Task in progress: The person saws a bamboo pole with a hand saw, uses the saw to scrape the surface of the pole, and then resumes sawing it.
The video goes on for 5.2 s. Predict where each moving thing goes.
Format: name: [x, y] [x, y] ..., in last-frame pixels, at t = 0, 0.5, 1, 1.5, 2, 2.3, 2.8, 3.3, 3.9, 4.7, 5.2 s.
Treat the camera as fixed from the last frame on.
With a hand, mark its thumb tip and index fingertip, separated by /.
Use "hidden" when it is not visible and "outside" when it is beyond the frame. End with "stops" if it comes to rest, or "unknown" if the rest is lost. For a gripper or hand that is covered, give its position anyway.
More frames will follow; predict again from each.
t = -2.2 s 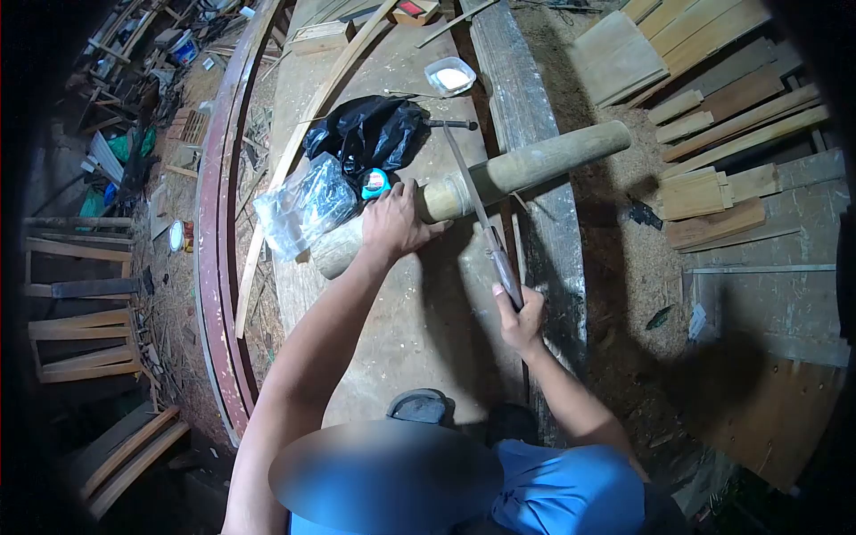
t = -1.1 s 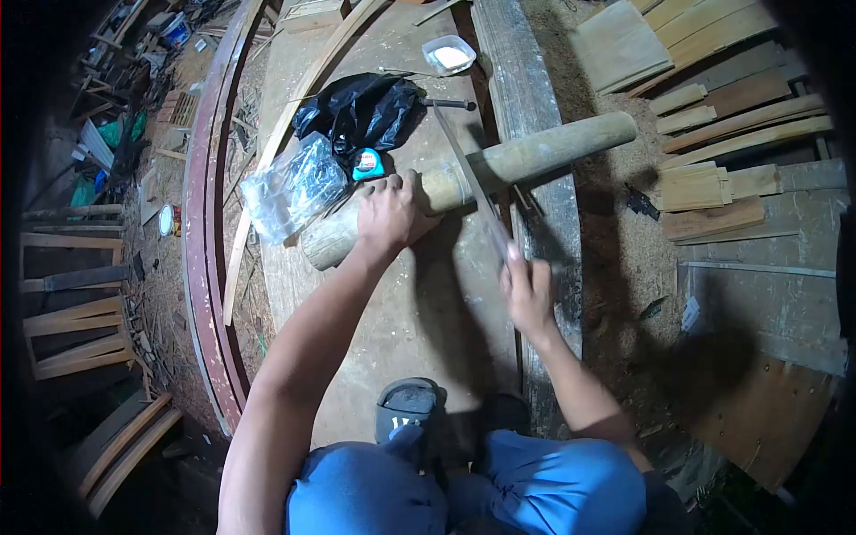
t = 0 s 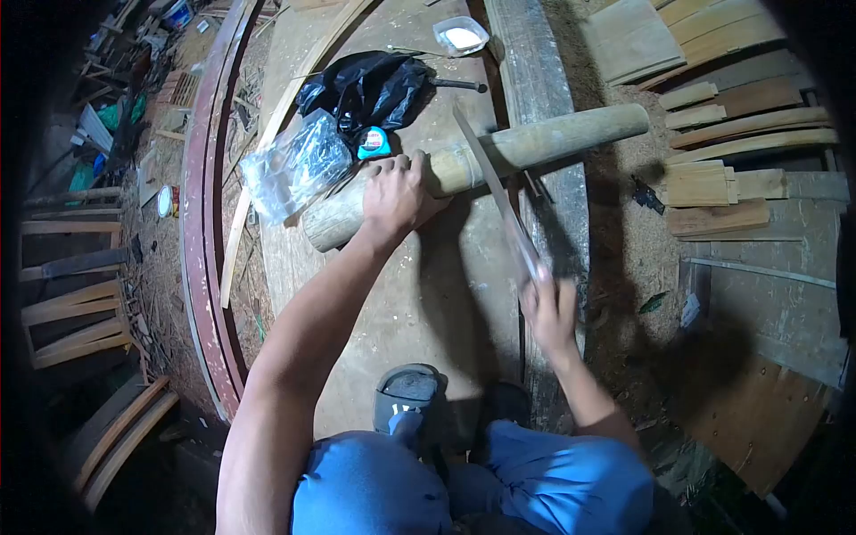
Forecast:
hand saw with wooden handle: [503, 205] [499, 197] [487, 164] [512, 188] [538, 190] [537, 186] [533, 185] [500, 181] [484, 163] stops
left hand: [444, 192]/[416, 156] [448, 194]/[421, 158] [450, 194]/[422, 155] [452, 195]/[420, 159] [444, 195]/[418, 154] [443, 192]/[418, 150] [447, 191]/[419, 148] [446, 193]/[419, 150] [448, 188]/[415, 149] [462, 183]/[429, 147] [462, 182]/[430, 147]
right hand: [541, 264]/[532, 308] [533, 250]/[527, 293] [517, 204]/[518, 250] [543, 252]/[529, 288] [567, 261]/[549, 297] [569, 259]/[549, 296] [565, 258]/[547, 292] [535, 252]/[526, 287] [521, 223]/[513, 263] [508, 216]/[502, 259] [507, 214]/[501, 256]

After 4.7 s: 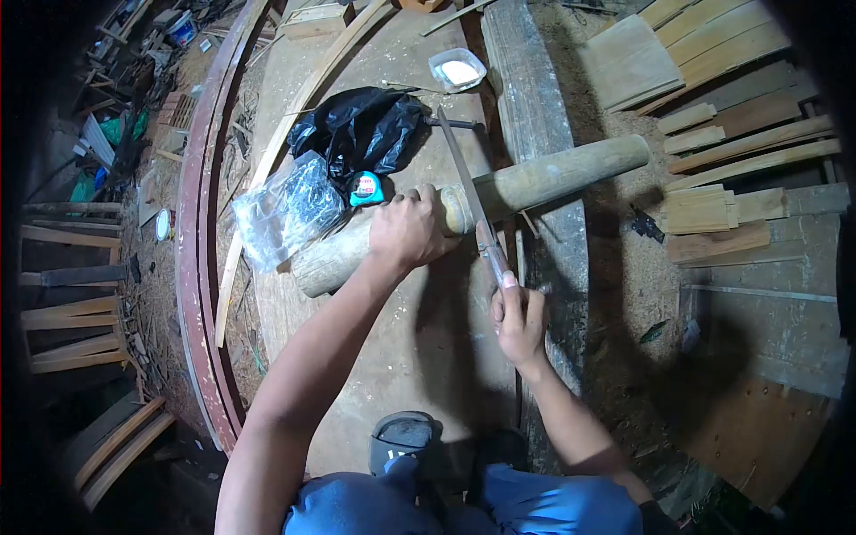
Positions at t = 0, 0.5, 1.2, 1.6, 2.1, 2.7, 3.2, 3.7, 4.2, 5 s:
hand saw with wooden handle: [479, 214] [477, 215] [490, 263] [488, 258] [491, 259] [482, 217] [476, 226] [481, 218] [478, 233] [474, 246]
right hand: [504, 275]/[498, 317] [503, 272]/[496, 313] [520, 340]/[513, 376] [516, 333]/[512, 373] [522, 333]/[517, 371] [511, 265]/[510, 309] [494, 283]/[495, 315] [521, 260]/[515, 298] [494, 302]/[481, 331] [477, 309]/[476, 336]

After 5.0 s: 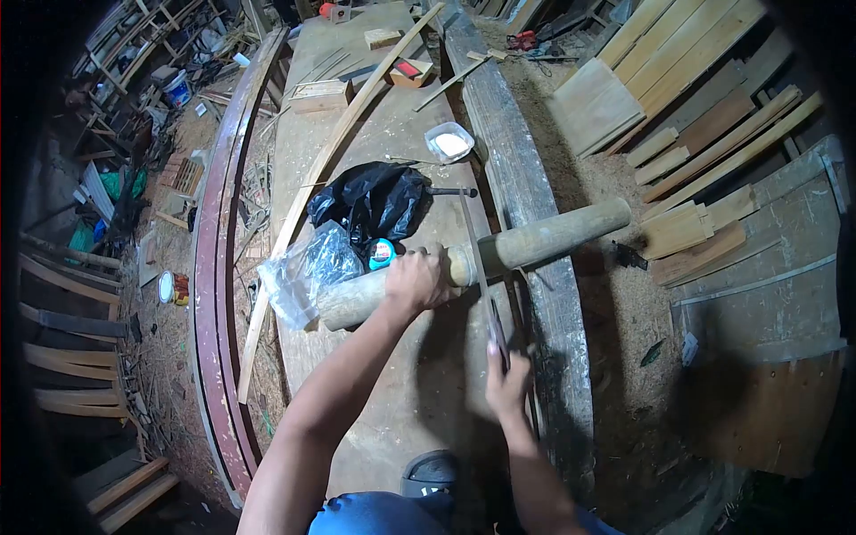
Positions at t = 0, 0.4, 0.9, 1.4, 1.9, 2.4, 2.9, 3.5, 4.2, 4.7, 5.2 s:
hand saw with wooden handle: [484, 292] [487, 311] [484, 299] [479, 269] [480, 265] [479, 265] [480, 268] [488, 324] [479, 257] [478, 260] [485, 262]
left hand: [456, 287]/[430, 254] [456, 286]/[433, 254] [453, 284]/[431, 251] [456, 285]/[433, 251] [461, 286]/[436, 250] [458, 285]/[436, 248] [460, 287]/[438, 245] [460, 286]/[438, 249] [459, 286]/[440, 244] stops
right hand: [494, 342]/[494, 367] [491, 374]/[491, 396] [487, 359]/[489, 379] [484, 321]/[487, 348] [484, 313]/[489, 343] [487, 321]/[489, 352] [491, 330]/[493, 358] [494, 379]/[495, 407] [490, 311]/[491, 344] [487, 312]/[487, 345] [494, 320]/[498, 353]

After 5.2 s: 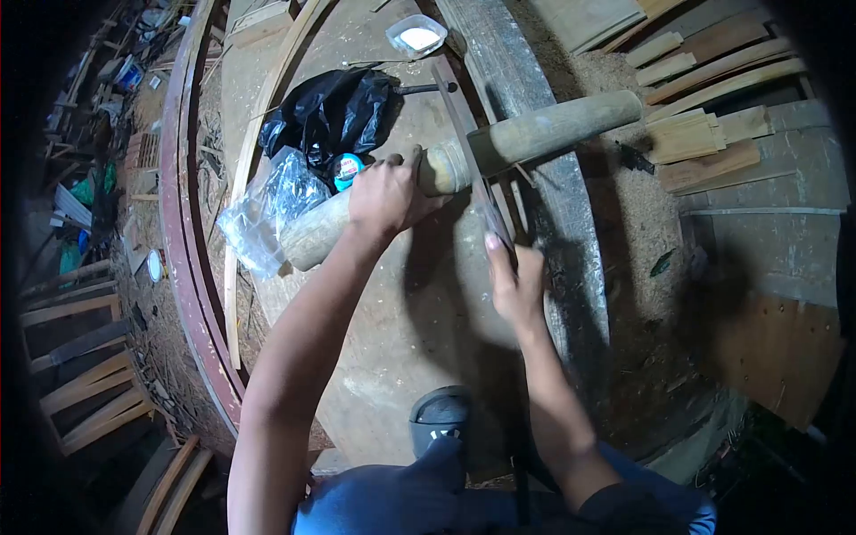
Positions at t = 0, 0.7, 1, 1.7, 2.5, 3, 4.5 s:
hand saw with wooden handle: [472, 165] [487, 210] [489, 213] [470, 170] [487, 203] [487, 216] [487, 228]
left hand: [442, 195]/[414, 143] [441, 194]/[412, 159] [442, 194]/[415, 152] [441, 193]/[415, 147] [310, 190]/[312, 205] [277, 217]/[288, 239] [421, 147]/[399, 170]
right hand: [491, 236]/[499, 277] [520, 285]/[526, 326] [522, 287]/[530, 330] [496, 228]/[507, 268] [519, 265]/[532, 308] [510, 290]/[520, 329] [511, 302]/[510, 339]

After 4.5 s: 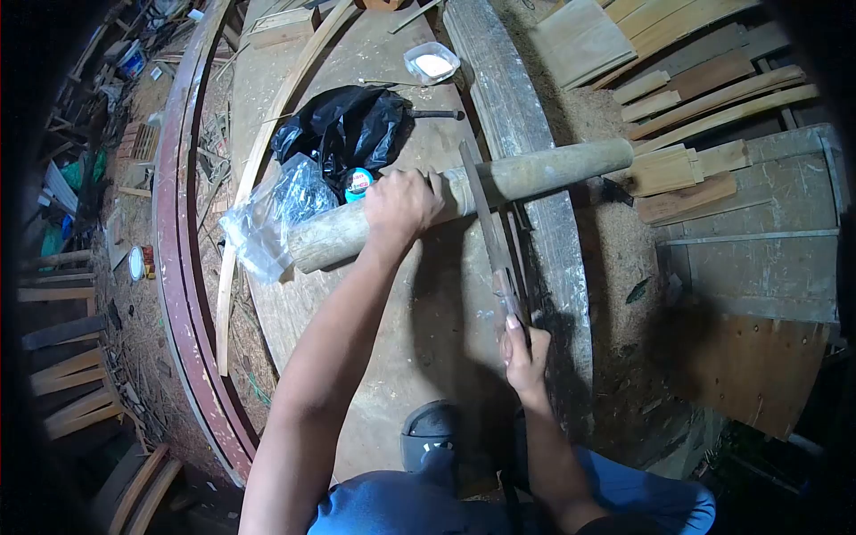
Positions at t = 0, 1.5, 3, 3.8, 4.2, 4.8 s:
hand saw with wooden handle: [492, 247] [484, 213] [479, 188] [475, 176] [486, 201] [485, 206]
left hand: [436, 169]/[411, 189] [433, 209]/[415, 177] [432, 217]/[422, 177] [433, 216]/[423, 171] stops
right hand: [512, 315]/[510, 350] [507, 277]/[509, 316] [498, 237]/[507, 278] [493, 217]/[505, 260] [504, 264]/[514, 288] [498, 269]/[508, 289]

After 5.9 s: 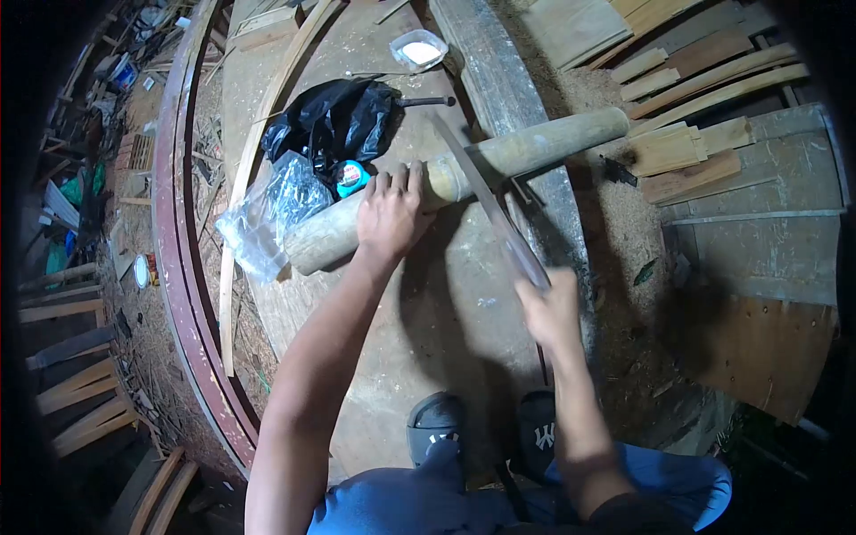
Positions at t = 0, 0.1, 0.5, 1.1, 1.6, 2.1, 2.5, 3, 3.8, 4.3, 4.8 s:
hand saw with wooden handle: [490, 205] [469, 170] [477, 184] [490, 198] [486, 200] [492, 209] [497, 226] [488, 206] [496, 228] [492, 221] [498, 226]
left hand: [429, 207]/[415, 159] [427, 207]/[415, 157] [430, 206]/[416, 159] [443, 208]/[413, 166] [450, 211]/[407, 167] [451, 213]/[410, 184] [447, 218]/[411, 182] [448, 220]/[415, 179] [448, 217]/[413, 180] [447, 214]/[413, 176] [449, 218]/[419, 173]
right hand: [517, 276]/[523, 295] [488, 227]/[499, 247] [502, 246]/[509, 265] [535, 244]/[527, 291] [531, 250]/[526, 296] [538, 266]/[538, 311] [539, 289]/[540, 335] [532, 261]/[534, 306] [540, 287]/[541, 332] [531, 280]/[531, 327] [533, 297]/[529, 329]

